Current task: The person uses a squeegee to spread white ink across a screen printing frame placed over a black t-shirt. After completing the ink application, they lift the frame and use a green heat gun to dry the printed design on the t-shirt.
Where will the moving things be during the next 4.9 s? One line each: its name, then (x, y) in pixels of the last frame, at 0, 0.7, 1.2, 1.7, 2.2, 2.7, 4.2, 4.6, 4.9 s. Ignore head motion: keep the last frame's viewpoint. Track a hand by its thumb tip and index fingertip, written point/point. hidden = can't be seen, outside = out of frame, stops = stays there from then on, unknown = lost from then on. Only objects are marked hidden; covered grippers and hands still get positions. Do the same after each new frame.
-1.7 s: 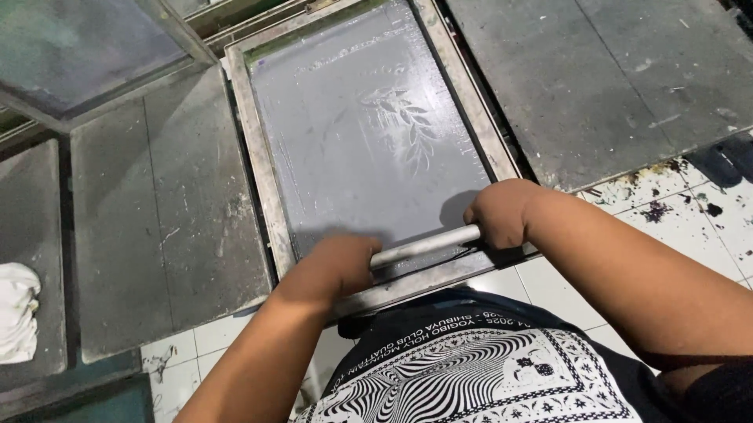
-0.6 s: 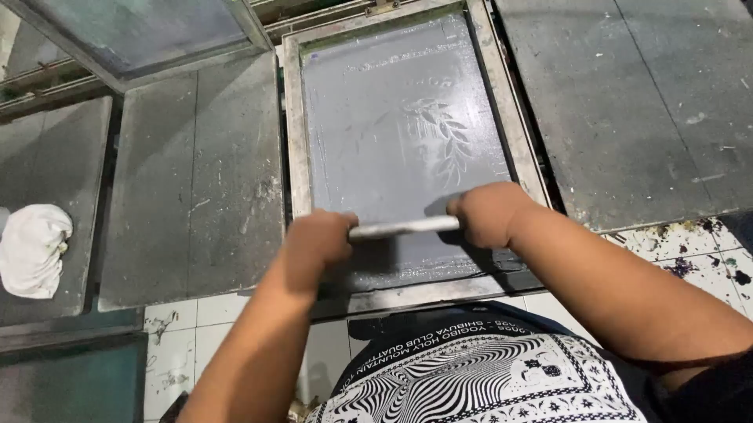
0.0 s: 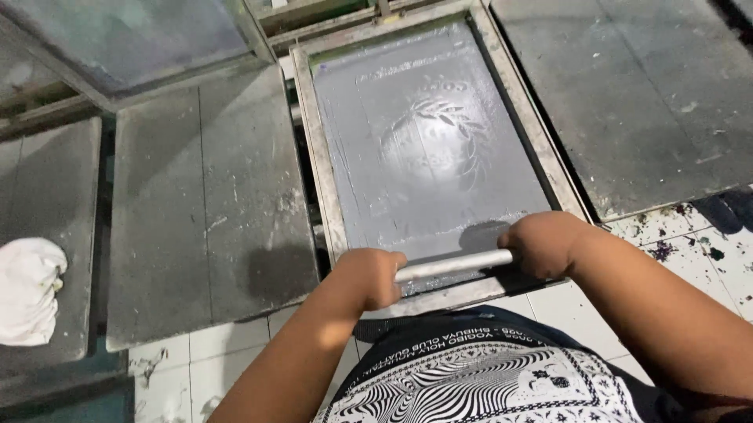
metal squeegee with red blade: (454, 267) (406, 152) (380, 72) (365, 58) (377, 79) (392, 141) (456, 280) (447, 244) (440, 251)
left hand: (392, 288)/(403, 270) (345, 170)/(350, 161) (322, 91)/(333, 88) (317, 73)/(325, 74) (330, 101)/(336, 98) (344, 162)/(347, 154) (400, 306)/(398, 282) (385, 273)/(388, 251) (383, 272)/(382, 261)
right hand: (527, 261)/(513, 258) (475, 144)/(463, 145) (435, 64)/(423, 62) (412, 50)/(405, 56) (425, 72)/(420, 76) (447, 134)/(438, 133) (521, 276)/(521, 266) (512, 234)/(505, 218) (508, 246)/(496, 236)

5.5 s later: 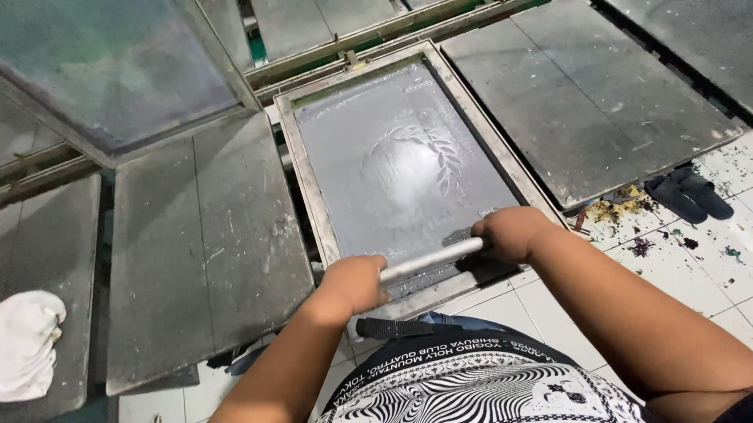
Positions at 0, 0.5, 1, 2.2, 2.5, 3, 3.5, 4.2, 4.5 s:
metal squeegee with red blade: (431, 261) (410, 227) (380, 171) (418, 233) (407, 214) (384, 168) (371, 137) (363, 117) (358, 106)
left hand: (382, 294)/(381, 277) (374, 237)/(366, 225) (343, 186)/(337, 180) (368, 249)/(367, 240) (360, 228)/(361, 218) (336, 182)/(338, 174) (327, 142)/(329, 140) (317, 117)/(321, 120) (314, 111)/(319, 115)
right hand: (487, 255)/(477, 244) (460, 214)/(456, 193) (427, 157)/(432, 145) (463, 218)/(459, 206) (453, 200)/(452, 186) (423, 150)/(427, 140) (405, 120)/(410, 113) (396, 101)/(400, 95) (395, 92)/(396, 88)

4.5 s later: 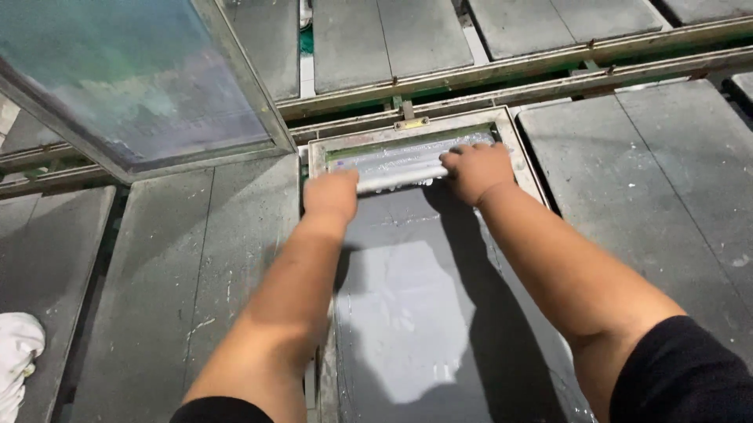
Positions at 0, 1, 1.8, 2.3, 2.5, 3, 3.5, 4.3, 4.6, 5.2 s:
metal squeegee with red blade: (401, 179) (424, 337) (425, 360) (429, 381) (436, 421) outside outside outside outside outside
left hand: (346, 188)/(350, 191) (364, 364)/(364, 353) (393, 377)/(369, 355) (375, 418)/(371, 393) outside outside outside (329, 390)/(305, 390) (329, 388)/(308, 388) (330, 407)/(301, 401)
right hand: (448, 181)/(452, 174) (501, 358)/(491, 345) (485, 381)/(490, 341) (508, 406)/(504, 380) outside outside (631, 415)/(629, 384) (609, 369)/(608, 362) (595, 354)/(599, 354) (623, 374)/(618, 376)

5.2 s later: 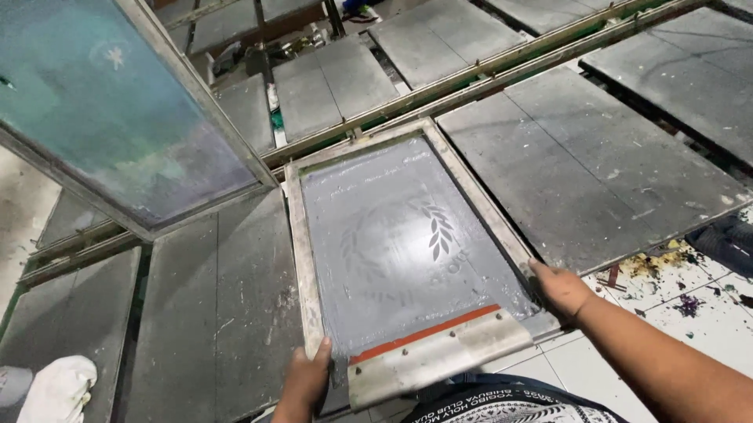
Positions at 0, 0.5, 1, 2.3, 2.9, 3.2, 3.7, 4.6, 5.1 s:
metal squeegee with red blade: (435, 354) (424, 321) (460, 248) (744, 131) outside (710, 209) (726, 190) outside outside
screen printing frame with wreath stencil: (400, 241) (405, 210) (450, 129) (607, 54) (621, 96) (586, 138) (612, 117) (698, 109) (714, 103)
left hand: (327, 337)/(309, 351) (316, 288)/(293, 299) (299, 199)/(286, 220) (571, 81)/(512, 137) (575, 190)/(543, 214) (548, 244)/(527, 267) (612, 190)/(585, 209) (721, 182)/(685, 199) (741, 171)/(693, 194)
right hand: (530, 257)/(544, 272) (539, 242)/(558, 274) (683, 148)/(667, 204) outside outside outside outside outside outside

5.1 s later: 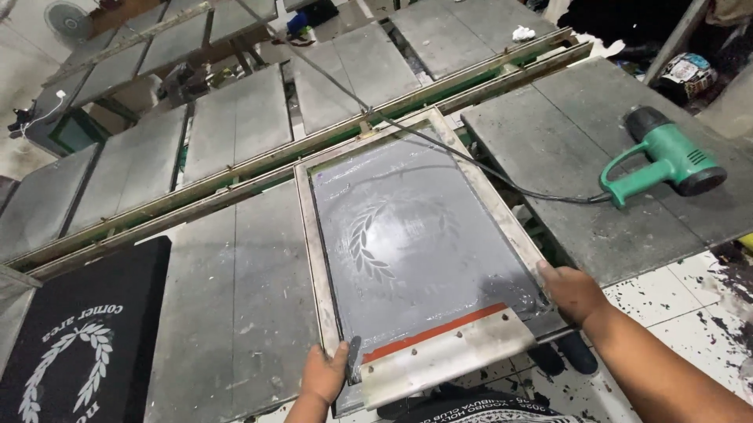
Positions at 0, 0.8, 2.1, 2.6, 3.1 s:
right hand: (540, 261)/(546, 282) (560, 256)/(558, 291) (646, 410)/(666, 412) (625, 280)/(648, 286) (621, 166)/(623, 201)

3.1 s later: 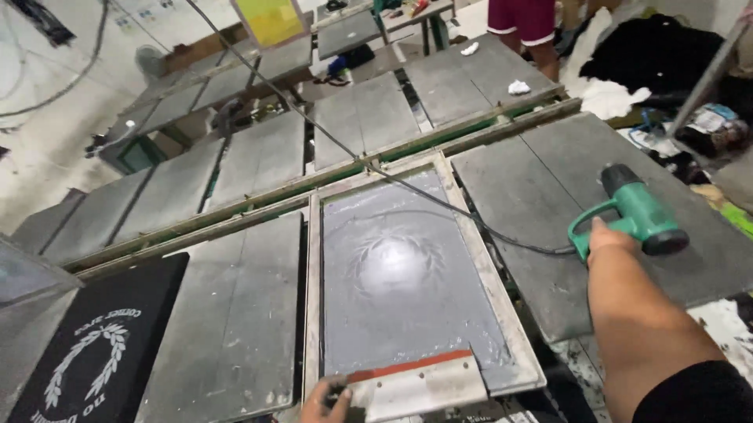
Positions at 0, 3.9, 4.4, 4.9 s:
green heat gun: (637, 213) (24, 389) (48, 364) outside
right hand: (593, 219)/(596, 254) (14, 410)/(48, 398) (45, 386)/(70, 372) outside/(19, 404)

